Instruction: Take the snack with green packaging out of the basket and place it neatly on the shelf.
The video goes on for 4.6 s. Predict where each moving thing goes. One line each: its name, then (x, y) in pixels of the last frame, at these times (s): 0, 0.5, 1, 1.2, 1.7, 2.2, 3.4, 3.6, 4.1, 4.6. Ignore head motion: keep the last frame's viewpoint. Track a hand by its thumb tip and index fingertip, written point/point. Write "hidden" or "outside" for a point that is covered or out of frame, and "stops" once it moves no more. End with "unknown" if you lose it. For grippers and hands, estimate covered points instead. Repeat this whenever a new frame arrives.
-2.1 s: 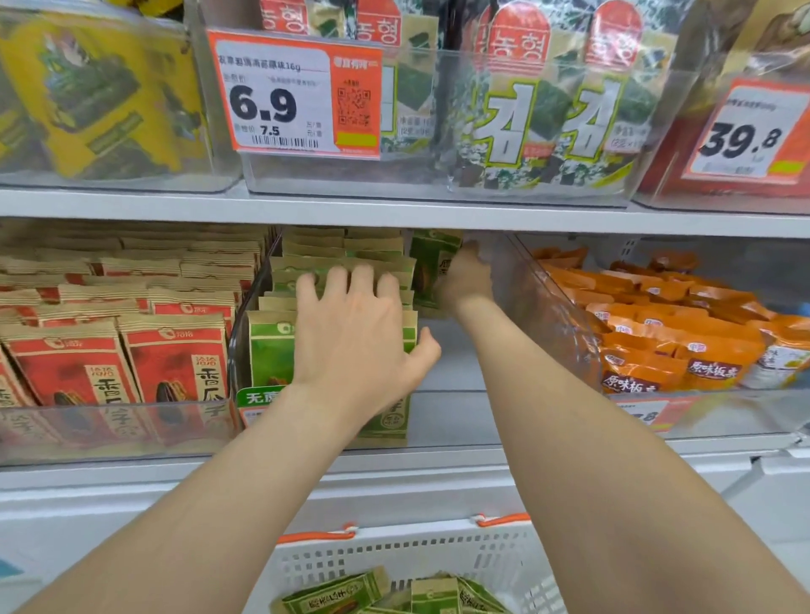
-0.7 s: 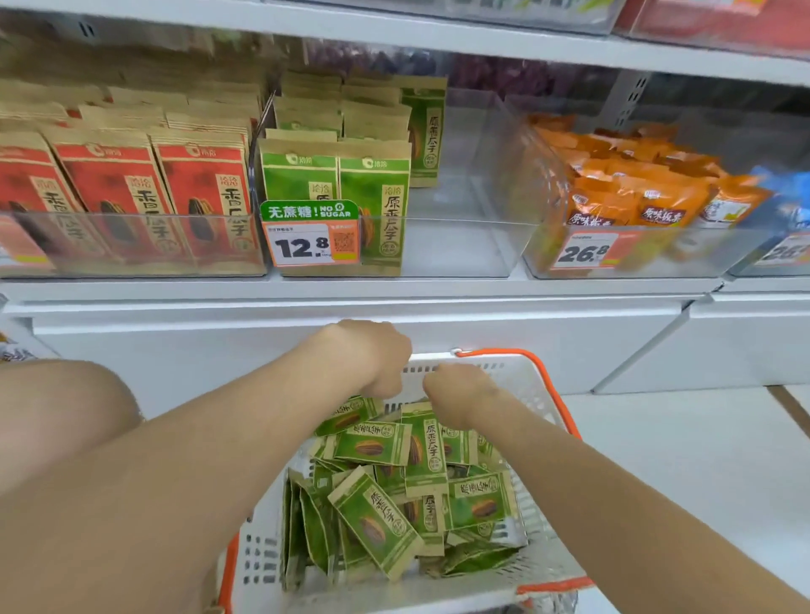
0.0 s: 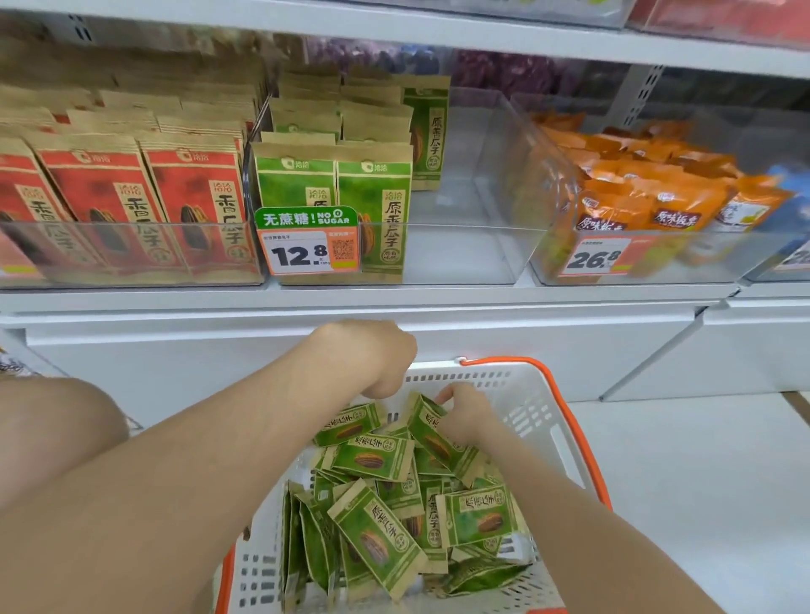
green sunflower seed packet: (434, 430) (437, 334) (475, 131) (438, 139) (424, 129) (424, 130) (427, 123) stops
green sunflower seed packet: (347, 424) (347, 424) (347, 424) (347, 424) (347, 424) (347, 424) (347, 424) (347, 424) (342, 445) (414, 297)
left hand: (374, 360)/(389, 361) (422, 177)/(382, 234) (406, 214)/(391, 143) (418, 191)/(390, 157) (419, 175)/(393, 160) (421, 175)/(393, 162) (374, 324)/(368, 327) (381, 319)/(377, 313) (370, 311)/(374, 308) (402, 261)/(381, 245)
right hand: (442, 424)/(439, 407) (444, 315)/(412, 293) (495, 132)/(512, 100) (464, 145)/(476, 115) (409, 145)/(437, 118) (416, 140)/(443, 124) (396, 387)/(404, 394) (375, 427)/(356, 411) (366, 431)/(355, 418) (432, 305)/(430, 305)

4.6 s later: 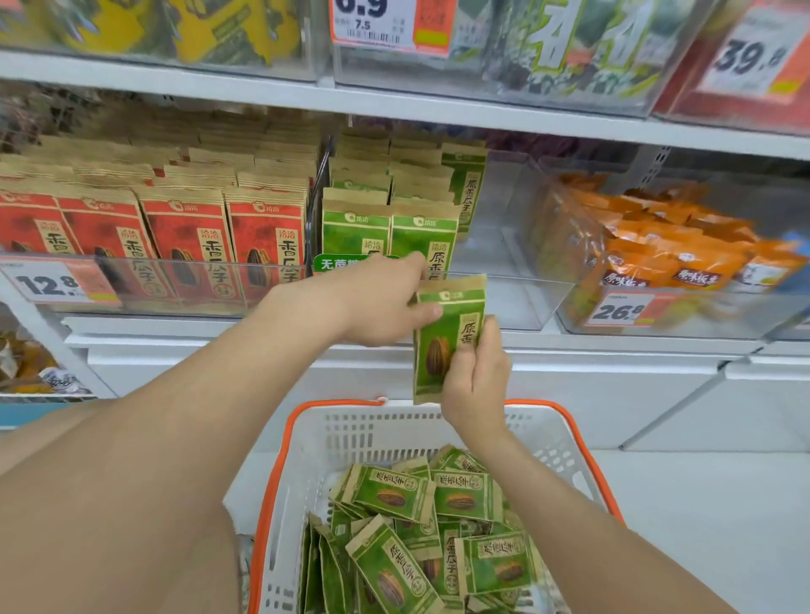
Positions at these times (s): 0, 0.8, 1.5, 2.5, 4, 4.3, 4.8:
green sunflower seed packet: (448, 339) (523, 215) (484, 228) (464, 194) (466, 193) (466, 193) hidden
green sunflower seed packet: hidden hidden hidden hidden (375, 465) (435, 334) (493, 180)
left hand: (445, 308)/(423, 291) (517, 218)/(503, 210) (459, 241)/(430, 188) (462, 250)/(427, 195) (360, 382)/(362, 380) (442, 273)/(405, 314) (445, 238)/(436, 208)
right hand: (468, 349)/(466, 348) (540, 198)/(530, 196) (503, 222)/(508, 217) (461, 208)/(482, 212) (379, 471)/(382, 469) (469, 315)/(454, 321) (520, 176)/(521, 164)

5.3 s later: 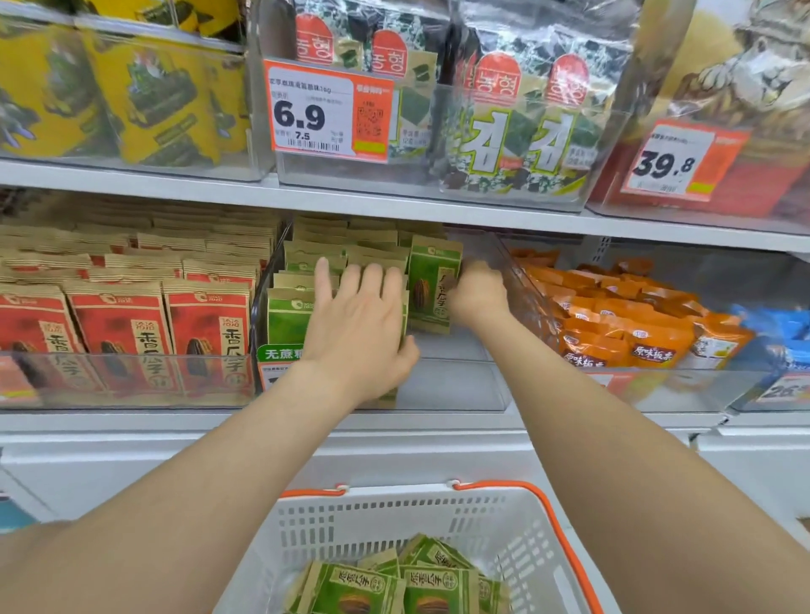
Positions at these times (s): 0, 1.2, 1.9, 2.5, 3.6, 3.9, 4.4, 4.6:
green sunflower seed packet: (352, 592) (352, 592) (352, 592) (344, 612) (412, 427) (408, 403) (475, 304) (452, 299)
left hand: (409, 337)/(386, 281) (407, 331)/(401, 295) (357, 489)/(356, 475) (361, 492)/(359, 481) (405, 377)/(385, 388) (410, 378)/(410, 382) (398, 341)/(411, 328) (378, 347)/(391, 299)
right hand: (453, 287)/(461, 280) (449, 289)/(465, 294) (372, 545)/(374, 551) outside/(371, 564) (412, 365)/(403, 379) (428, 347)/(423, 350) (492, 292)/(517, 273) (467, 295)/(485, 266)

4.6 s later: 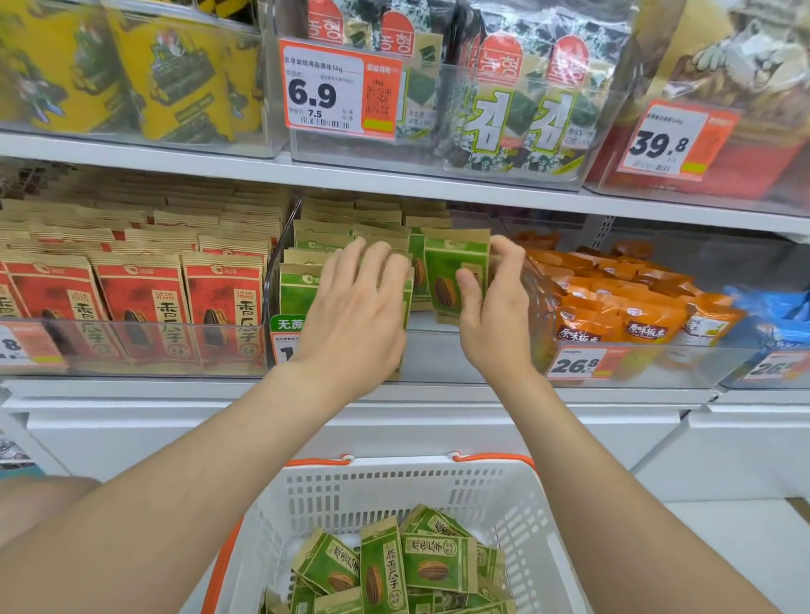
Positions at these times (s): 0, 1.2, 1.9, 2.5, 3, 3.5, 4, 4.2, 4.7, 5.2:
green sunflower seed packet: (454, 273) (430, 267) stops
green sunflower seed packet: (381, 566) (381, 566) (381, 566) (375, 593) (341, 479) (412, 359) (434, 311) (454, 322) (453, 321) (462, 283)
left hand: (384, 318)/(396, 273) (394, 320)/(384, 259) (341, 460)/(331, 451) (347, 486)/(342, 480) (358, 463)/(305, 469) (402, 336)/(392, 330) (428, 307)/(427, 283) (434, 316)/(444, 304) (425, 302)/(436, 296) (397, 319)/(393, 261)
right hand: (468, 270)/(486, 242) (429, 288)/(454, 282) (385, 462)/(390, 478) (394, 590)/(392, 594) (363, 495)/(348, 474) (427, 332)/(422, 330) (446, 305)/(421, 309) (457, 299)/(452, 308) (438, 315)/(460, 297) (452, 292)/(478, 259)

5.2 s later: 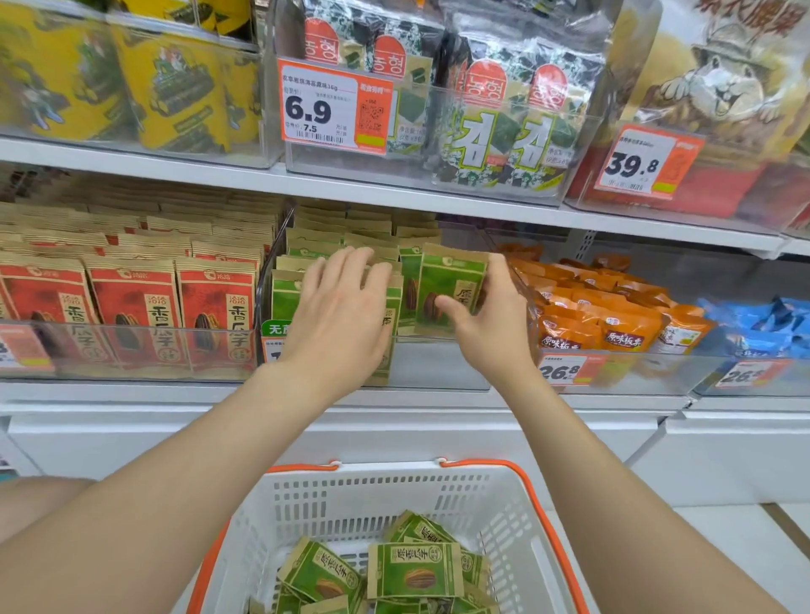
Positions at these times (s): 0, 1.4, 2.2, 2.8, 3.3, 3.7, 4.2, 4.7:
green sunflower seed packet: (449, 291) (420, 282) (419, 293) (419, 293) (419, 293) hidden hidden hidden
green sunflower seed packet: (415, 571) (415, 571) (415, 571) (411, 594) (398, 433) (418, 330) (436, 288) (421, 299)
left hand: (386, 325)/(383, 270) (377, 337)/(376, 265) (360, 494)/(355, 480) (380, 503)/(378, 492) (406, 407)/(379, 410) (407, 283)/(402, 297) (394, 310)/(377, 240) (417, 301)/(395, 248)
right hand: (439, 300)/(464, 269) (397, 305)/(418, 308) (421, 482)/(418, 487) (420, 604)/(413, 561) (405, 427)/(406, 416) (417, 303)/(431, 287) (433, 282)/(455, 270) (405, 323)/(443, 265)

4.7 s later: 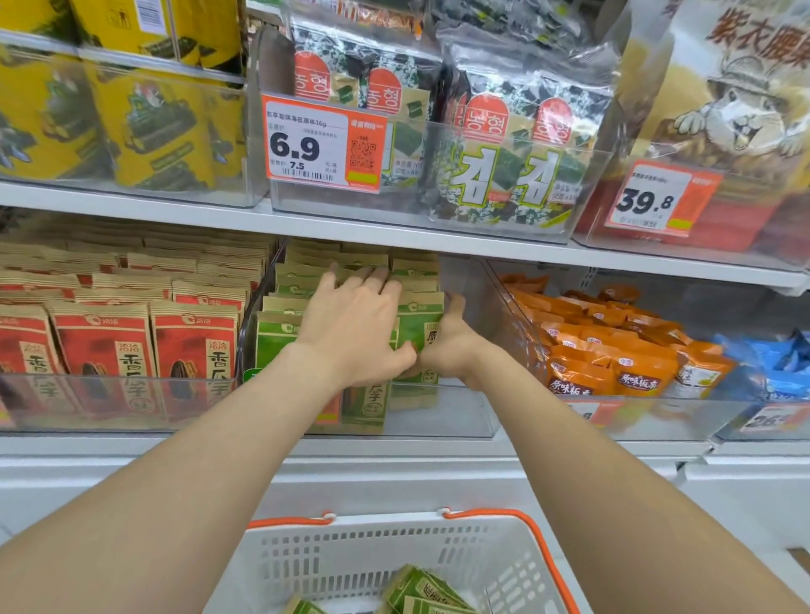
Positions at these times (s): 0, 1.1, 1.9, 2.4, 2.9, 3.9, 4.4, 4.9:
green sunflower seed packet: outside outside outside outside outside outside outside (389, 591)
left hand: (414, 344)/(391, 285) (419, 324)/(379, 278) (380, 271)/(362, 289) (413, 303)/(384, 308) (401, 342)/(396, 294) outside outside (396, 500)/(363, 581)
right hand: (402, 363)/(442, 300) (389, 358)/(418, 330) (388, 348)/(424, 308) (392, 348)/(409, 344) (418, 329)/(449, 339) outside outside (424, 504)/(416, 487)

